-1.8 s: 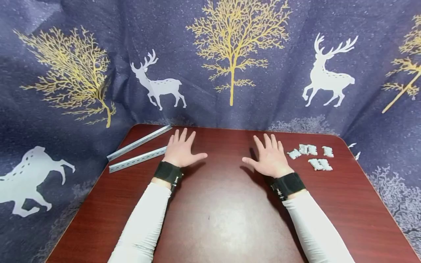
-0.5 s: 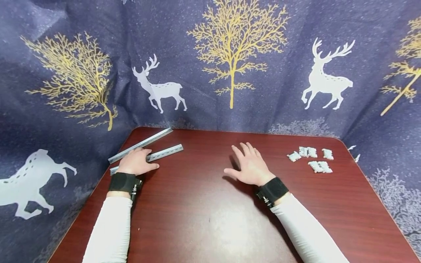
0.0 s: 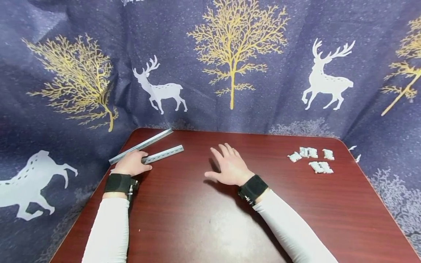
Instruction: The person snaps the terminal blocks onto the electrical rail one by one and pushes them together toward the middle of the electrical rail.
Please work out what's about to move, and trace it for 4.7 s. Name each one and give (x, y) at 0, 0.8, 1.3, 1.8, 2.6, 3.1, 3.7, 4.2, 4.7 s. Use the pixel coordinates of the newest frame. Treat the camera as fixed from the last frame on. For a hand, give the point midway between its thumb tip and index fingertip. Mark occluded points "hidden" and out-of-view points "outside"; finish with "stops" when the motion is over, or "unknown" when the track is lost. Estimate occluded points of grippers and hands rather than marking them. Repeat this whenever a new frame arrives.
slotted metal DIN rail: (149, 159) (150, 159) (156, 161) (171, 164) (187, 169) (200, 172) (210, 174) (217, 176) (222, 178)
left hand: (148, 161) (146, 164) (147, 168) (165, 168) (180, 174) (189, 176) (193, 179) stops
right hand: (208, 161) (190, 165) (192, 165) (195, 166) (204, 170) (212, 173) (222, 177) (232, 179) (242, 182)

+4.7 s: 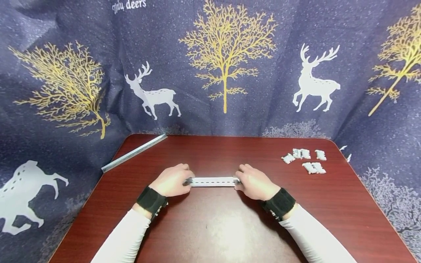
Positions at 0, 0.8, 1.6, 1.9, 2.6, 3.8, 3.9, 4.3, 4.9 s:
right hand: (237, 185) (245, 188) (251, 191) (250, 190) (250, 189) (284, 161) (285, 160) stops

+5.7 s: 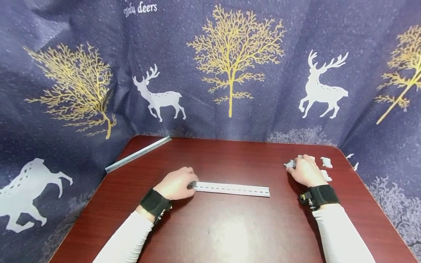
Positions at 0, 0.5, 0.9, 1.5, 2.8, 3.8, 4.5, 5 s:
small gray terminal block: (291, 165) (282, 164) (272, 164) (252, 168) (225, 188) (223, 191) (223, 187) (223, 185)
left hand: (194, 189) (196, 189) (200, 184) (205, 180) (218, 189) (219, 198) (217, 195) (218, 193)
right hand: (292, 168) (282, 165) (272, 165) (252, 169) (224, 189) (221, 192) (223, 185) (224, 185)

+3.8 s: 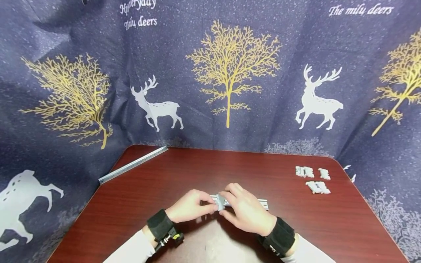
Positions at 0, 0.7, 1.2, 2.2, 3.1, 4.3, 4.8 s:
small gray terminal block: (220, 202) (220, 198) (221, 197) (223, 197) (228, 195) (216, 195) (216, 196)
left hand: (216, 210) (215, 207) (216, 205) (214, 200) (202, 193) (200, 201) (200, 201)
right hand: (219, 204) (220, 196) (222, 196) (224, 199) (229, 197) (214, 192) (215, 192)

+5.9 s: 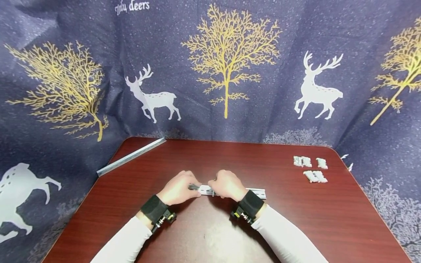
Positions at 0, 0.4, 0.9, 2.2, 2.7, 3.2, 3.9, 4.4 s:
right hand: (212, 186) (213, 187) (214, 190) (214, 192) (215, 190) (225, 172) (267, 161) (285, 164)

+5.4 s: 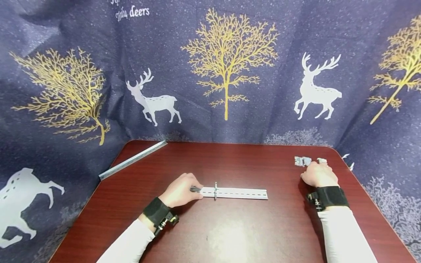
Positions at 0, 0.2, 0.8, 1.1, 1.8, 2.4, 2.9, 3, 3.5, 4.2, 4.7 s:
small gray terminal block: hidden hidden hidden hidden (300, 170) (286, 165) (273, 165) (270, 165) (258, 168) (240, 175) (229, 184)
left hand: (202, 194) (201, 194) (201, 194) (201, 194) (201, 194) (201, 194) (201, 194) (201, 194) (201, 194) (206, 184) (213, 190)
right hand: (311, 172) (312, 171) (309, 173) (310, 173) (302, 171) (286, 165) (272, 164) (269, 164) (258, 169) (239, 179) (226, 187)

